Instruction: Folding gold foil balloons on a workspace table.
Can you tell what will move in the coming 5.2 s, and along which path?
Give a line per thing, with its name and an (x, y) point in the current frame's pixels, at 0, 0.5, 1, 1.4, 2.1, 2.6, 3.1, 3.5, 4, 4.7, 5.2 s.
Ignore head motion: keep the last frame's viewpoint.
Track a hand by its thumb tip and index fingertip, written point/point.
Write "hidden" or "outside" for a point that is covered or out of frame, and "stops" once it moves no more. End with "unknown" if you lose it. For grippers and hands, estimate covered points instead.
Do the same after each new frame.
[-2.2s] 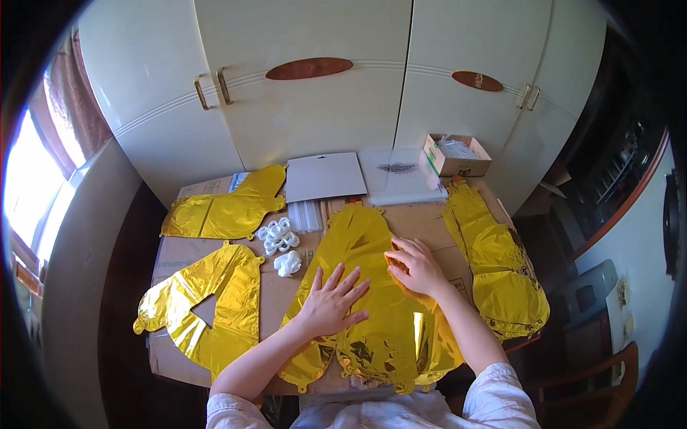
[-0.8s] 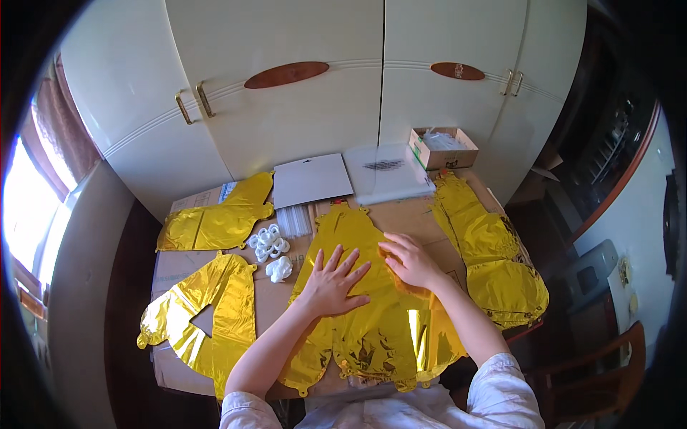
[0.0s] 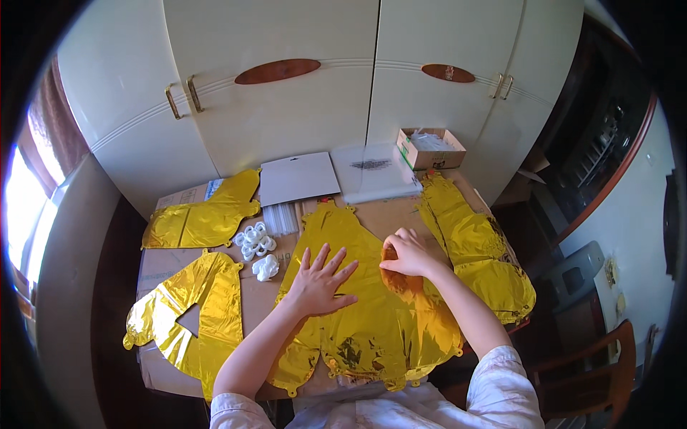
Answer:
right hand: (382, 264)/(389, 250) (389, 260)/(391, 262) (392, 284)/(385, 271) (382, 289)/(377, 274) (380, 296)/(368, 255) (379, 296)/(368, 244) (379, 299)/(367, 245) (381, 300)/(365, 243) (455, 362)/(466, 352) (442, 342)/(442, 332) (435, 347)/(443, 332)

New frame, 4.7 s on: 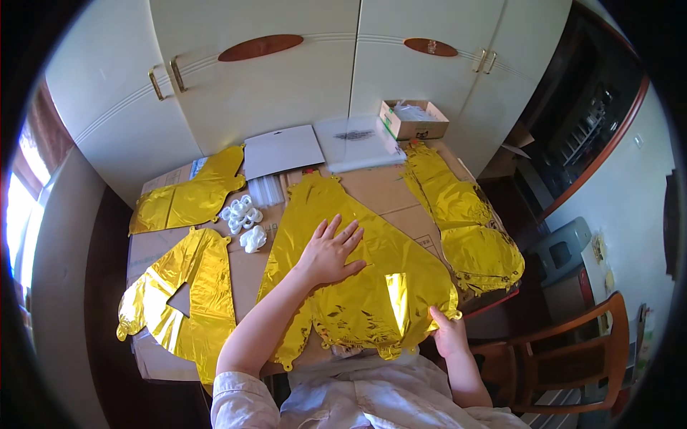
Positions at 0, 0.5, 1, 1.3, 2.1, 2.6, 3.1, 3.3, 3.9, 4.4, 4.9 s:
right hand: (433, 308)/(432, 299) (426, 313)/(434, 298) (430, 311)/(443, 287) (436, 318)/(433, 299) (369, 342)/(364, 314) (389, 338)/(384, 312) (393, 325)/(384, 302) (388, 329)/(378, 306) (383, 332)/(370, 316) (401, 322)/(387, 303) (397, 330)/(383, 301)

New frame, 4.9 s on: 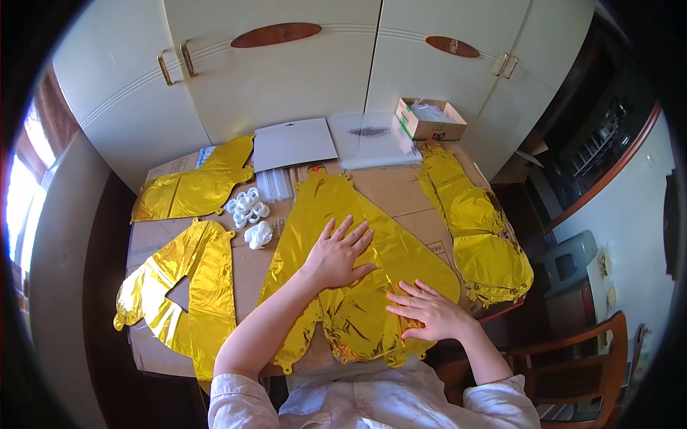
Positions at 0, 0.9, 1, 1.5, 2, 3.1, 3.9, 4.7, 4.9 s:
left hand: (373, 266)/(369, 229) (373, 267)/(369, 229) (373, 267)/(369, 229) (373, 267)/(373, 230) (381, 303)/(382, 248) (380, 305)/(382, 248) (376, 303)/(383, 249) (382, 301)/(382, 247) (381, 304)/(382, 247)
right hand: (402, 338)/(389, 306) (399, 334)/(390, 297) (398, 333)/(390, 297) (397, 330)/(388, 292) (401, 341)/(387, 289) (409, 359)/(412, 354) (407, 330)/(402, 311) (396, 338)/(395, 317) (398, 338)/(395, 315)

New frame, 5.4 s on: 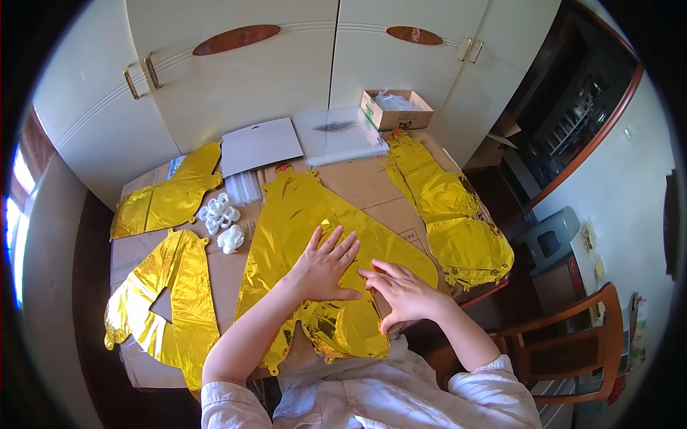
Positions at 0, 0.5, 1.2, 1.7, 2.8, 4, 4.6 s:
gold foil letter balloon: (326, 268) (325, 268) (323, 268) (323, 267) (317, 264) (313, 265) (312, 267)
right hand: (381, 329)/(369, 285) (389, 335)/(378, 315) (391, 340)/(388, 338) (408, 302)/(411, 284) (397, 297)/(403, 282) (322, 336)/(319, 320) (375, 280)/(366, 271)

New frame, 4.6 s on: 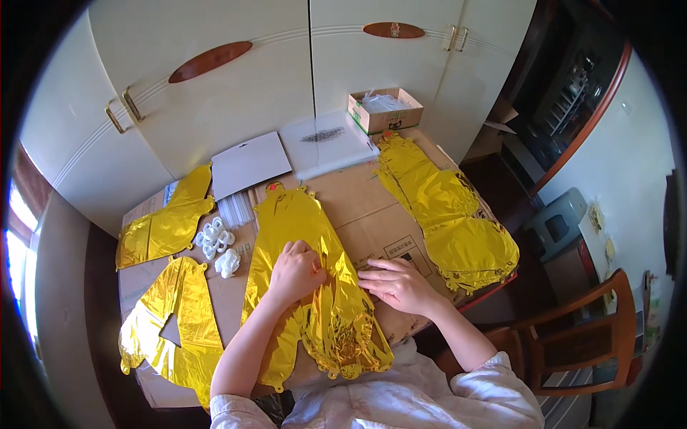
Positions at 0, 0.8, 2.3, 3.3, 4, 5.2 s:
left hand: (320, 270)/(314, 269) (318, 272)/(313, 268) (327, 223)/(315, 222) (323, 213)/(314, 212) (319, 214)/(313, 215) (319, 206)/(307, 196)
right hand: (373, 292)/(363, 283) (374, 309)/(366, 297) (383, 310)/(373, 310) stops

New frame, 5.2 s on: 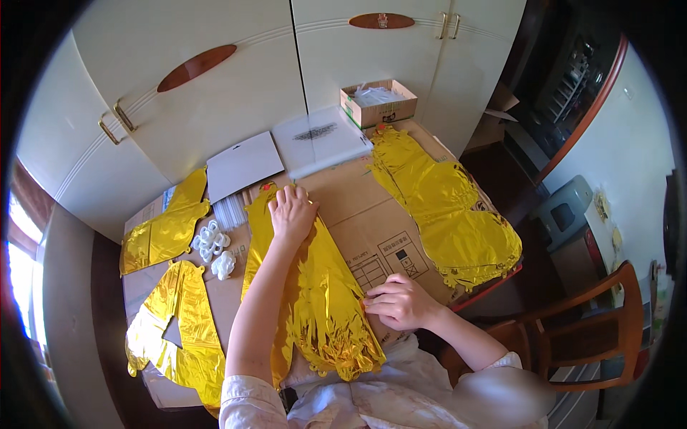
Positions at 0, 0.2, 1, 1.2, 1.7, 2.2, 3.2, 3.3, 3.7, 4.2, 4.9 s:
left hand: (313, 205)/(302, 195) (314, 205)/(309, 199) (322, 226)/(315, 212) (323, 223)/(314, 218) (331, 240)/(314, 217) (340, 268)/(312, 214) (340, 270)/(314, 213) unknown
right hand: (379, 310)/(369, 309) (379, 309)/(369, 309) (379, 312)/(370, 310) (379, 312)/(369, 310) (379, 311)/(369, 310) (381, 310)/(371, 312) (370, 261)/(351, 268) (372, 264)/(352, 272) (377, 282)/(360, 288) (383, 297)/(366, 301) (391, 308)/(374, 313)

